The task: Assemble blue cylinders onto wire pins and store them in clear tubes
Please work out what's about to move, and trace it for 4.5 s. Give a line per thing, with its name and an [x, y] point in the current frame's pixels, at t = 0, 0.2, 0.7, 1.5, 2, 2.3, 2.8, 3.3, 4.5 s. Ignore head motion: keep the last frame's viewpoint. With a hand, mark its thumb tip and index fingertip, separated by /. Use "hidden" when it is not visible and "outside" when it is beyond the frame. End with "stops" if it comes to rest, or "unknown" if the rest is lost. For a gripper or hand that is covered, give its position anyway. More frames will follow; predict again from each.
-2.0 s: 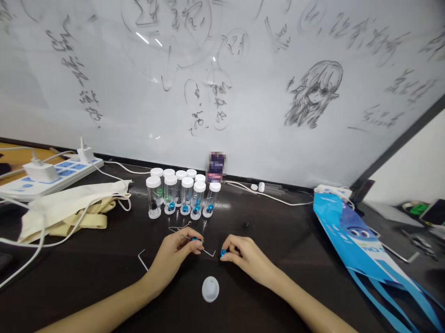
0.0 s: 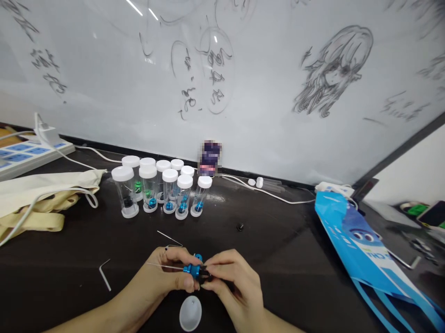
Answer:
wire pin with blue cylinder: [192, 270] [192, 272] [192, 279] [191, 280] [191, 280] [191, 283] [192, 284] [192, 288] [192, 284]
black cylindrical piece: [204, 273] [204, 275] [208, 281] [205, 285] [205, 286] [205, 290] [207, 288] [207, 293] [206, 288]
left hand: [199, 283]/[199, 267] [199, 290]/[198, 269] [199, 296]/[200, 276] [200, 292]/[198, 280] [200, 292]/[197, 280] [200, 294]/[199, 282] [202, 296]/[199, 285] [202, 305]/[200, 288] [201, 301]/[199, 287]
right hand: [209, 280]/[206, 276] [208, 283]/[205, 277] [202, 291]/[206, 284] [198, 303]/[206, 290] [198, 306]/[205, 290] [200, 310]/[205, 290] [201, 309]/[205, 295] [205, 299]/[210, 302] [198, 313]/[206, 295]

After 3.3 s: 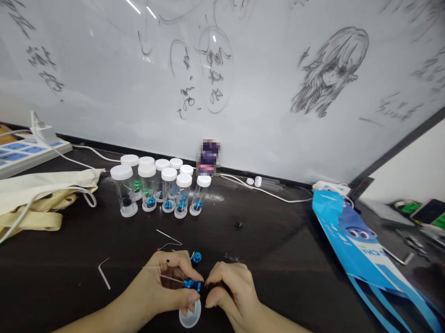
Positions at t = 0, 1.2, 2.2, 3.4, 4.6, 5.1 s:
wire pin with blue cylinder: [192, 285] [191, 281] [191, 279] [188, 265] [187, 262] [186, 260]
black cylindrical piece: [207, 290] [205, 285] [204, 283] [202, 270] [200, 265] [200, 264]
left hand: [202, 301]/[199, 285] [200, 297]/[198, 283] [201, 293]/[199, 280] [198, 270]/[196, 265] [197, 266]/[196, 260] [196, 264]/[195, 258]
right hand: [204, 295]/[209, 298] [198, 309]/[205, 291] [198, 306]/[208, 290] [207, 280]/[201, 267] [208, 278]/[199, 259] [213, 276]/[199, 256]

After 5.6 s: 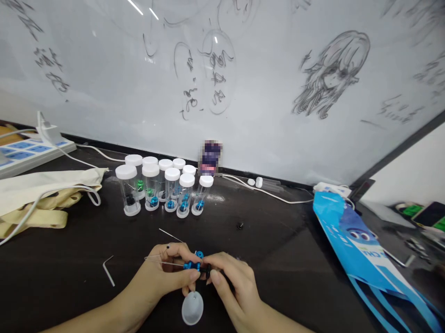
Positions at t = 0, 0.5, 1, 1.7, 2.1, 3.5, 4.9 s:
left hand: [201, 271]/[200, 263] [200, 265]/[199, 259] [200, 266]/[199, 260] [201, 266]/[200, 260] [201, 267]/[200, 261] [199, 262]/[197, 257] [203, 280]/[201, 273]
right hand: [213, 274]/[200, 264] [216, 273]/[205, 255] [218, 273]/[206, 253] [217, 275]/[203, 258] [216, 273]/[202, 258] [214, 285]/[203, 259] [208, 280]/[212, 286]

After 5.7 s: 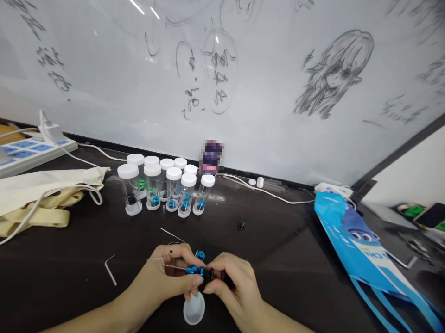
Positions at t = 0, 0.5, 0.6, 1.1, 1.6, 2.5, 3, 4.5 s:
left hand: [206, 279]/[203, 272] [206, 281]/[204, 272] [206, 280]/[203, 273] [207, 289]/[203, 278] [201, 272]/[199, 263] [205, 274]/[202, 266] [204, 275]/[201, 268] [206, 282]/[203, 275]
right hand: [205, 282]/[208, 283] [203, 287]/[208, 286] [204, 285]/[208, 281] [215, 288]/[215, 296] [206, 274]/[210, 280] [209, 274]/[210, 281] [206, 281]/[209, 277] [205, 285]/[209, 284]

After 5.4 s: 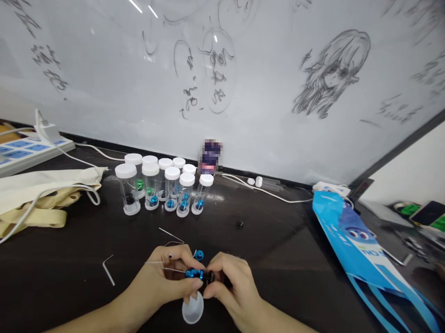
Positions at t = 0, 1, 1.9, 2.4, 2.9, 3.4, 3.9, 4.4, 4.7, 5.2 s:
wire pin with blue cylinder: [195, 274] [195, 275] [194, 271] [194, 273] [194, 272] [194, 270] [194, 273] [193, 266] [193, 265] [194, 269]
black cylindrical piece: [209, 277] [210, 277] [208, 274] [210, 277] [209, 276] [208, 274] [209, 276] [207, 268] [207, 268] [209, 274]
left hand: [205, 282]/[201, 274] [205, 282]/[202, 273] [205, 280]/[202, 273] [205, 280]/[202, 271] [204, 280]/[201, 273] [204, 279]/[201, 272] [205, 283]/[202, 275] [204, 272]/[201, 265] [205, 269]/[202, 265] [205, 276]/[202, 271]
right hand: [201, 287]/[208, 285] [201, 285]/[208, 285] [203, 286]/[208, 284] [201, 286]/[208, 285] [201, 285]/[207, 283] [205, 280]/[207, 282] [204, 283]/[208, 291] [207, 273]/[207, 278] [203, 278]/[204, 269] [216, 274]/[207, 280]

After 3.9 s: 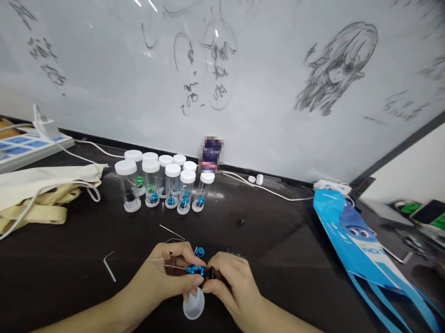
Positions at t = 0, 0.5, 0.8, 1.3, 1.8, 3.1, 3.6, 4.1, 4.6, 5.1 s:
wire pin with blue cylinder: [195, 270] [194, 263] stops
left hand: [206, 280]/[203, 272] [205, 269]/[202, 263] [206, 266]/[203, 262] [206, 273]/[203, 268] [206, 274]/[202, 269] [207, 270]/[202, 266] [205, 266]/[201, 263] [206, 268]/[202, 265] [206, 275]/[203, 267] [205, 269]/[203, 263]
right hand: [205, 280]/[209, 287] [208, 271]/[208, 274] [204, 275]/[205, 266] [217, 272]/[208, 277] [213, 268]/[207, 276] [206, 274]/[205, 269] [202, 279]/[204, 259] [208, 269]/[206, 271] [211, 270]/[209, 286] [205, 274]/[206, 271]

